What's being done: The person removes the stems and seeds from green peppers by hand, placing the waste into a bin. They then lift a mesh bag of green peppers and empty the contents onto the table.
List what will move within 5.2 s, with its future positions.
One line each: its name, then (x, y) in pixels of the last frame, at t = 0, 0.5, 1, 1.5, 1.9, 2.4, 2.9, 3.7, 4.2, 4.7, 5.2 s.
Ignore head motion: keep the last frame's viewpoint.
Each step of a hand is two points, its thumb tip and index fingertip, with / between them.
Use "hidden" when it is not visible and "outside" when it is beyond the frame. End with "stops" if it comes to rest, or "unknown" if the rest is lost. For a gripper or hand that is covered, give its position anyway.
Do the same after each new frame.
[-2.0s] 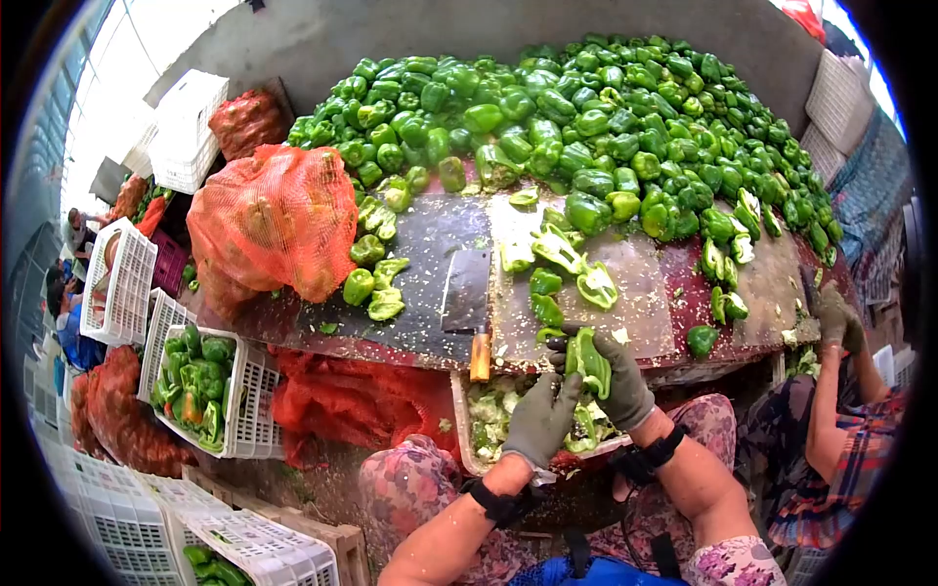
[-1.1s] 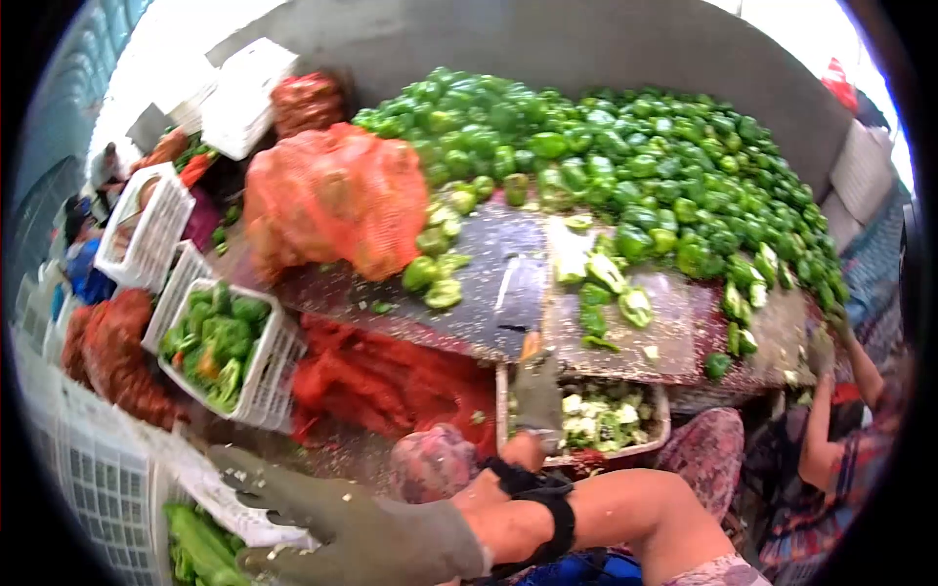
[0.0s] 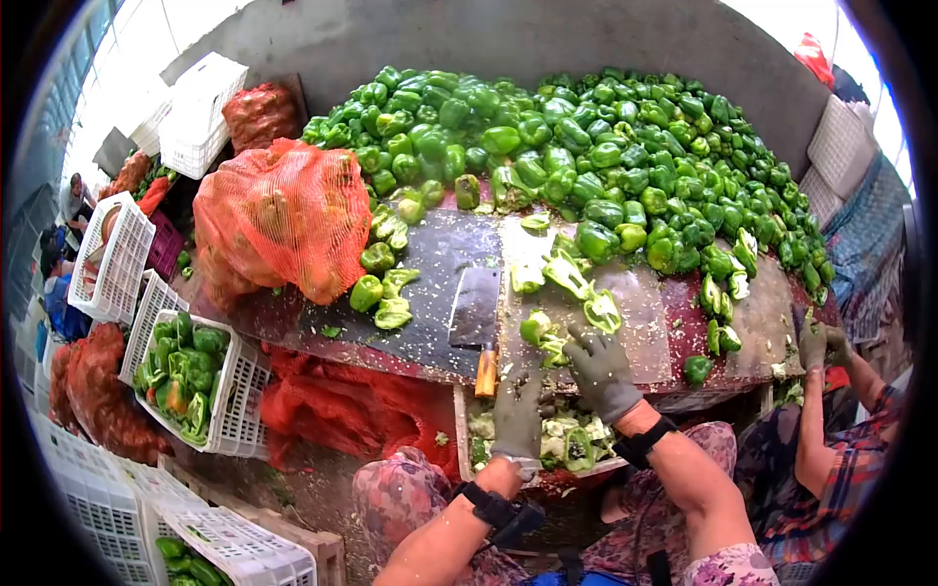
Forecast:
broken green pepper with core: (545, 337) (553, 367) (574, 375) (580, 401) (578, 394) (603, 386) (568, 392) (574, 387) (575, 396) (587, 392) (580, 403)
left hand: (534, 379)/(528, 367) (540, 369)/(534, 349) (570, 388)/(569, 355) (582, 406)/(567, 366) (558, 381)/(565, 375) (553, 389)/(554, 367) (549, 385)/(544, 373) (572, 399)/(566, 373) (572, 404)/(567, 384) (571, 388)/(575, 379) (566, 404)/(574, 398)
right hand: (578, 362)/(570, 349) (596, 403)/(589, 385) (623, 375)/(600, 356) (595, 391)/(580, 387) (597, 376)/(571, 372) (580, 402)/(577, 383) (581, 406)/(571, 387) (580, 408)/(579, 373) (573, 416)/(578, 382) (590, 412)/(598, 376) (594, 416)/(589, 367)

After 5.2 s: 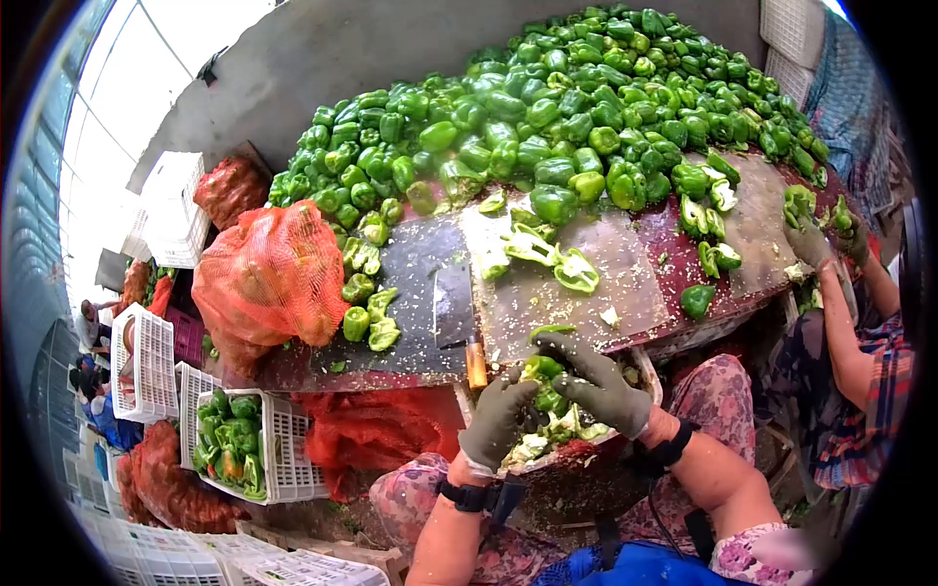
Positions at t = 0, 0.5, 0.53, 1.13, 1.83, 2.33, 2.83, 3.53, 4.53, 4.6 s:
broken green pepper with core: (544, 379) (545, 377) (545, 375) (567, 373) (568, 367) (542, 364) (546, 372) (539, 365) (550, 351) (549, 352)
left hand: (532, 383)/(545, 374) (550, 380)/(553, 372) (550, 378)/(552, 370) (521, 363)/(538, 354) (546, 391)/(545, 366) (528, 375)/(530, 363) (545, 379)/(534, 347) (521, 368)/(524, 356) (481, 361)/(501, 351) (476, 360)/(495, 351)
right hand: (553, 392)/(541, 342) (551, 384)/(544, 361) (551, 381)/(545, 360) (595, 326)/(566, 347) (588, 339)/(561, 336) (553, 373)/(548, 352) (566, 361)/(542, 367) (567, 357)/(550, 353) (568, 351)/(541, 361) (568, 352)/(541, 361)

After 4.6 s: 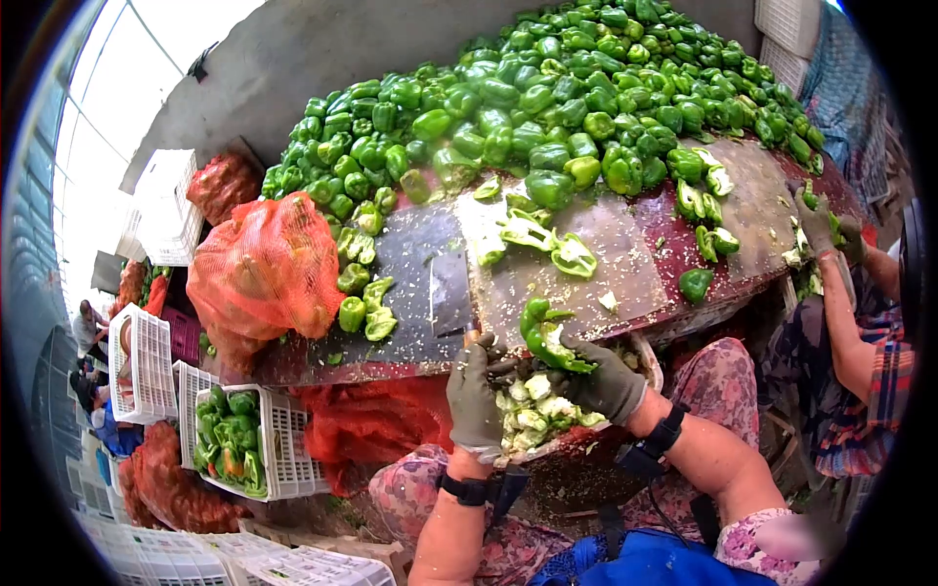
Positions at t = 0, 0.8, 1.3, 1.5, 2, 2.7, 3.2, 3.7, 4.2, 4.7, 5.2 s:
broken green pepper with core: (548, 337) (527, 357) hidden hidden hidden hidden hidden hidden hidden hidden hidden
hollow green pepper half: (573, 255) (573, 255) (573, 255) (573, 255) (566, 261) (549, 373) (532, 388) (540, 393) (547, 390) (572, 393) (573, 408)
left hand: (474, 346)/(494, 337) (507, 369)/(510, 347) (465, 361)/(462, 344) (492, 361)/(492, 349) (452, 346)/(457, 336) (528, 405)/(543, 379) (544, 415)/(528, 387) (554, 413)/(533, 381) (561, 417)/(544, 384) (570, 407)/(546, 387) (537, 396)/(512, 379)
right hand: (567, 337)/(541, 346) (565, 344)/(547, 340) (558, 362)/(558, 331) (570, 314)/(576, 286) (571, 267)/(584, 249) (539, 353)/(542, 350) (516, 364)/(503, 367) (525, 356)/(514, 362) (530, 367)/(520, 358) (575, 357)/(558, 358) (574, 373)/(564, 362)

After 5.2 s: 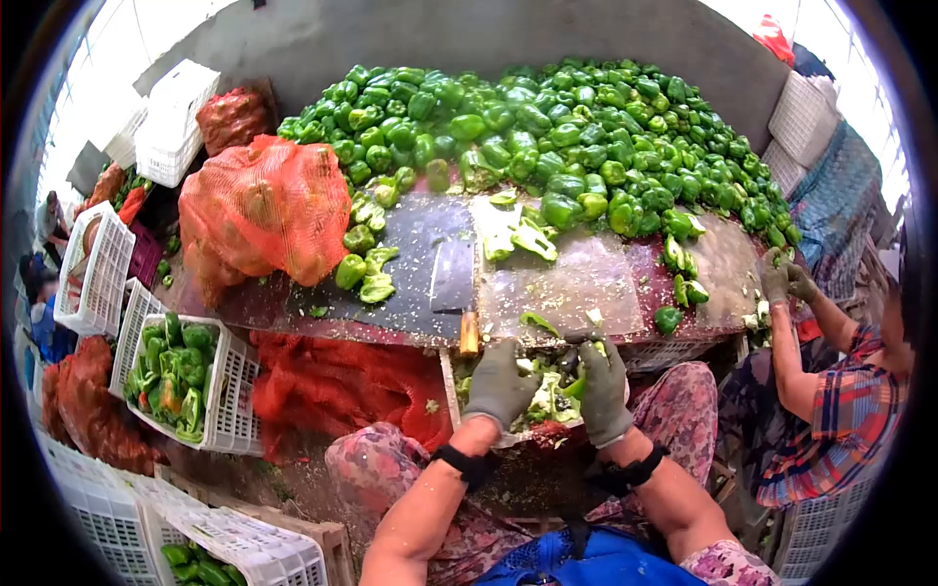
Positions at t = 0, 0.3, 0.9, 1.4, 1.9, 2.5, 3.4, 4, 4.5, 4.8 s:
hollow green pepper half: (577, 381) (588, 379) (567, 372) (558, 372) (560, 376) (565, 379) (549, 407) hidden hidden hidden
left hand: (538, 373)/(516, 355) (544, 373)/(538, 353) (547, 387)/(545, 369) (526, 367)/(533, 349) (543, 365)/(548, 355) (556, 389)/(558, 356) (501, 387)/(503, 372) (505, 391)/(499, 381) (486, 376)/(471, 369) (495, 375)/(479, 365)
right hand: (584, 349)/(573, 341) (587, 348)/(577, 339) (550, 376)/(549, 368) (556, 375)/(551, 358) (550, 378)/(547, 354) (559, 374)/(550, 369) (530, 364)/(524, 357) (342, 465)/(318, 444) (523, 427)/(506, 407) (532, 393)/(523, 373)

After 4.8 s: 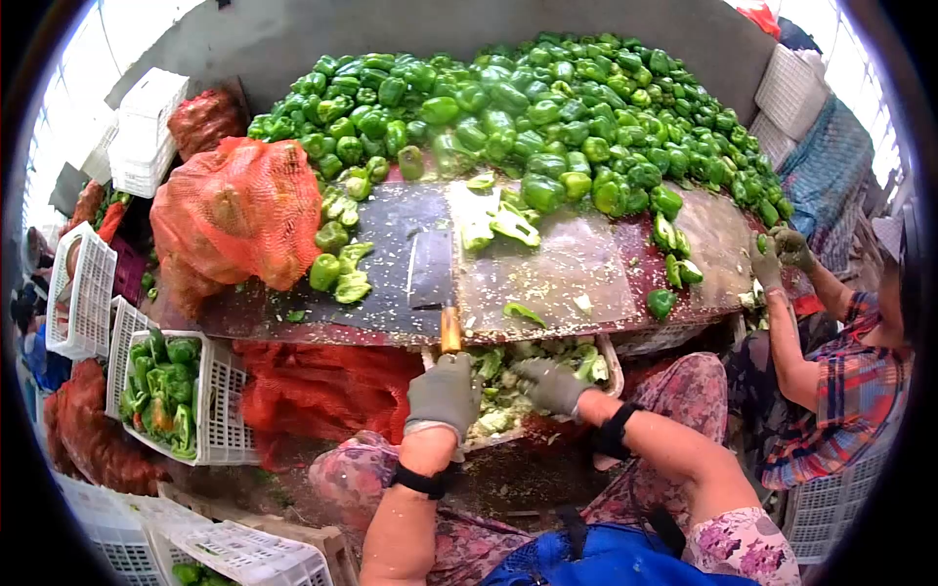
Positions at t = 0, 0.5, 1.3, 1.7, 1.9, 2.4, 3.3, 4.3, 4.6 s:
long green pepper half: (514, 226) (514, 226) (514, 249) (554, 330) (566, 335) (578, 352) (597, 353) (611, 335) (579, 336)
left hand: (478, 376)/(461, 365) (482, 376)/(465, 366) (498, 345)/(487, 311) (554, 367)/(543, 318) (574, 367)/(555, 328) (591, 378)/(581, 347) (602, 382)/(596, 355) (549, 367)/(535, 340) (579, 358)/(575, 337)
right hand: (521, 389)/(511, 368) (481, 397)/(476, 377) (528, 267)/(529, 258) (567, 319)/(552, 292) (567, 305)/(549, 294) (567, 320)/(546, 310) (576, 302)/(560, 292) (622, 282)/(607, 275) (594, 287)/(584, 285)

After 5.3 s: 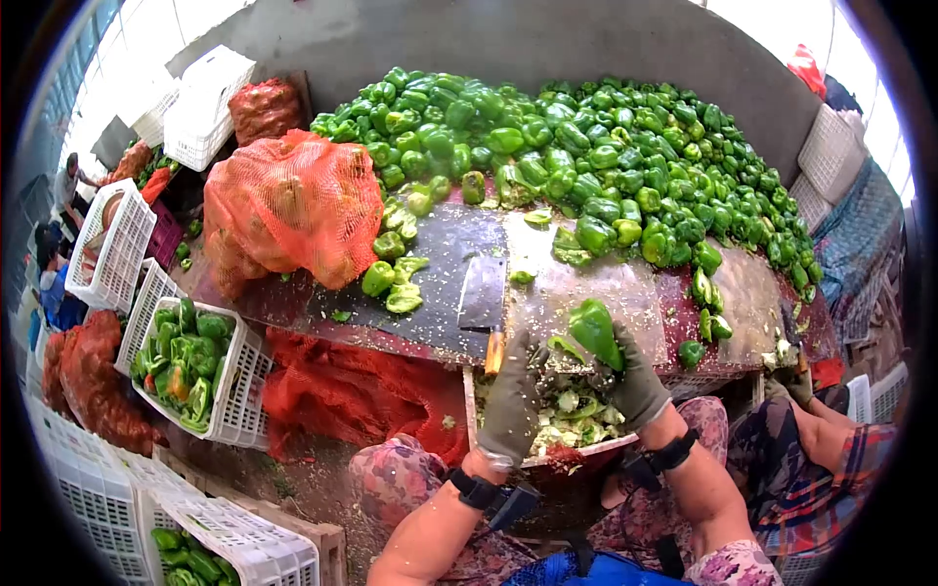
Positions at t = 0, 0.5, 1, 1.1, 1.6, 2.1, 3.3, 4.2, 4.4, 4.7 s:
long green pepper half: (595, 331) (543, 352) (563, 341) (510, 388) hidden hidden hidden hidden hidden hidden
pale seedy pepper piece: hidden hidden hidden hidden hidden hidden (528, 387) (498, 377) (494, 375) (509, 381)
left hand: (544, 367)/(532, 333) (535, 366)/(538, 353) (488, 357)/(489, 344) (492, 360)/(491, 345) (492, 369)/(506, 355) (514, 367)/(529, 358) (513, 359)/(538, 358) (475, 356)/(503, 341) (468, 353)/(498, 333) (503, 367)/(518, 340)
right hand: (612, 329)/(583, 330) (555, 377)/(551, 353) (561, 379)/(567, 350) (545, 406)/(548, 369) (264, 565)/(199, 448) (573, 378)/(574, 348) (534, 403)/(526, 367) (542, 411)/(543, 389) (567, 419)/(565, 398) (528, 396)/(537, 363)

